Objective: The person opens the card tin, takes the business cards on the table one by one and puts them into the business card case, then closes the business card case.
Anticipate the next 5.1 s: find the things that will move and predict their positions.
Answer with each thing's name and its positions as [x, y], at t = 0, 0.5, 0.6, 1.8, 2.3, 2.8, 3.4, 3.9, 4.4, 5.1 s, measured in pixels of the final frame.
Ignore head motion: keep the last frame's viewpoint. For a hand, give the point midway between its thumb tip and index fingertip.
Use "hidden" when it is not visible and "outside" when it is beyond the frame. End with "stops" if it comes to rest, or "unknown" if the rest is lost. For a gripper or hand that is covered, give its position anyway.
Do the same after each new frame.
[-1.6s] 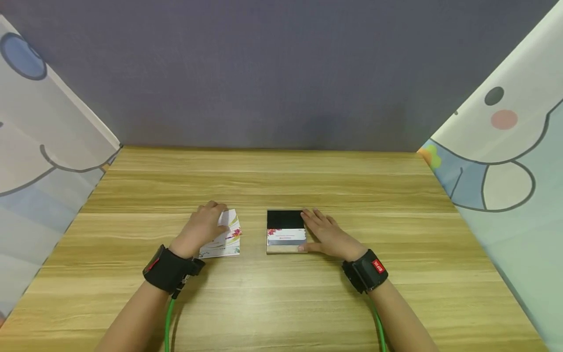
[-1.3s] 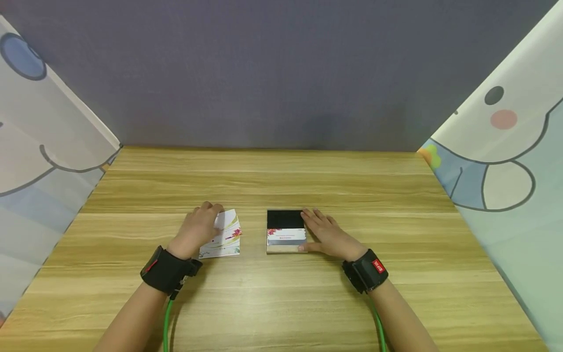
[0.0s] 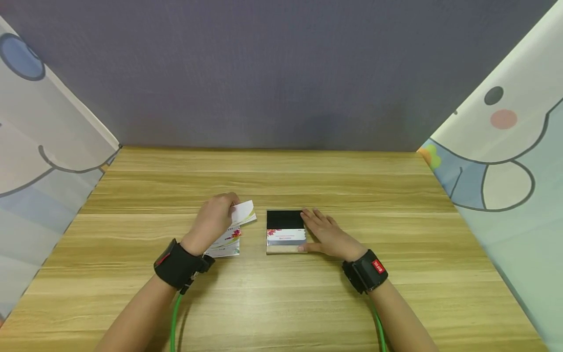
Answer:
white business card with yellow swoosh: [238, 215] [261, 216] [268, 217] [287, 229] [287, 232] [287, 236] stops
left hand: [230, 210] [256, 211] [263, 211] [287, 223] [286, 228] [286, 236] [287, 238] [258, 224] [217, 234] [212, 235]

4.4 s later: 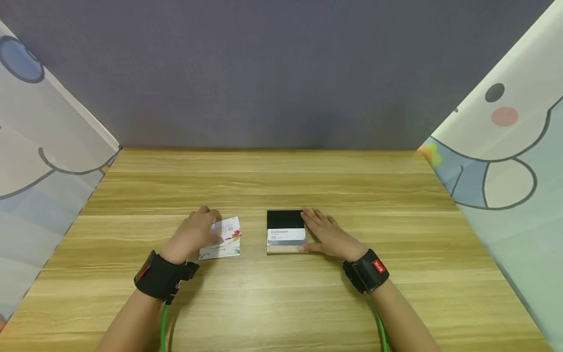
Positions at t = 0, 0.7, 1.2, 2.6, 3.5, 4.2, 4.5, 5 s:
white business card with red flowers: [221, 231] [221, 230] [223, 228] [284, 222] [286, 229] [287, 234] stops
left hand: [217, 234] [212, 236] [209, 226] [274, 218] [279, 223] [279, 230] [281, 234] [282, 235]

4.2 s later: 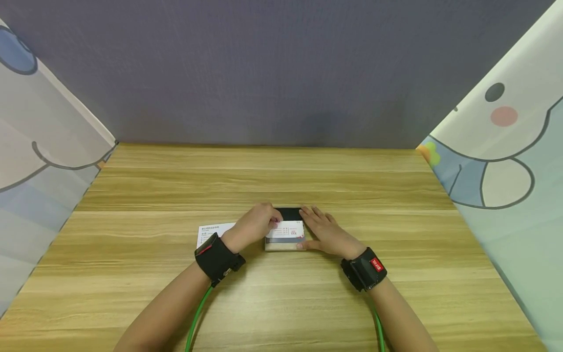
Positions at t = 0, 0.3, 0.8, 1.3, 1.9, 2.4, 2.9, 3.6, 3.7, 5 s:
white business card with yellow swoosh: [215, 233] [215, 233] [215, 233] [215, 233] [215, 233] [220, 235] [219, 235] [217, 231] [217, 230] [271, 216]
left hand: [277, 228] [279, 231] [280, 233] [278, 230] [238, 225] [214, 237] [208, 239] [202, 233] [201, 232] [261, 215]

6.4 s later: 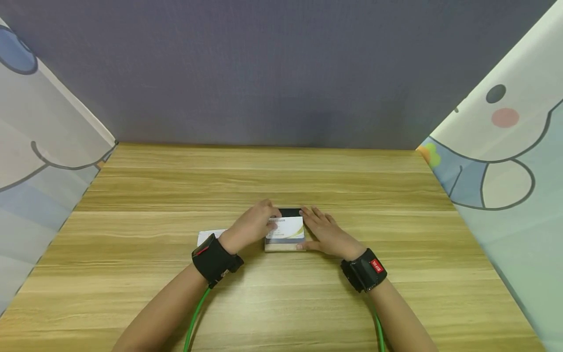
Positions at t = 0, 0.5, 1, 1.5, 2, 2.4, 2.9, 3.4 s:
white business card with green leaves: [210, 237] [210, 237] [210, 237] [210, 237] [218, 242] [219, 241] [221, 237] [225, 227]
left hand: [276, 227] [280, 234] [278, 234] [248, 228] [215, 243] [210, 245] [212, 241] [217, 230]

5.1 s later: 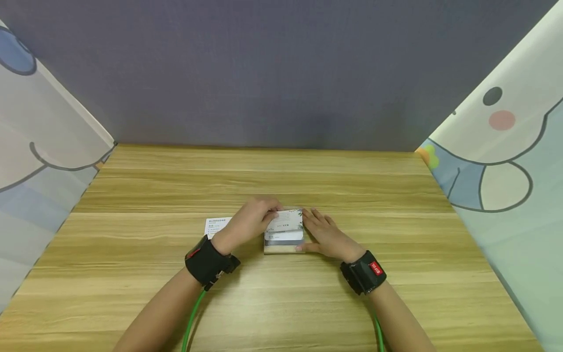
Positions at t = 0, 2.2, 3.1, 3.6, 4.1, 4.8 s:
white business card with green leaves: [284, 221] [285, 237] stops
left hand: [279, 217] [282, 235] [261, 225] [226, 227] [215, 229] [216, 230]

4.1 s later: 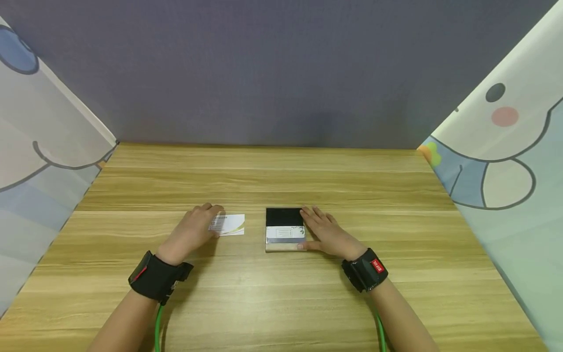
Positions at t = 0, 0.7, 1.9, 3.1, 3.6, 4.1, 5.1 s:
white business card with yellow swoosh: [226, 225] [226, 224] [225, 221] [278, 217] [285, 222] [285, 227] [285, 234]
left hand: [216, 227] [217, 228] [217, 220] [272, 213] [282, 218] [283, 221] [283, 232]

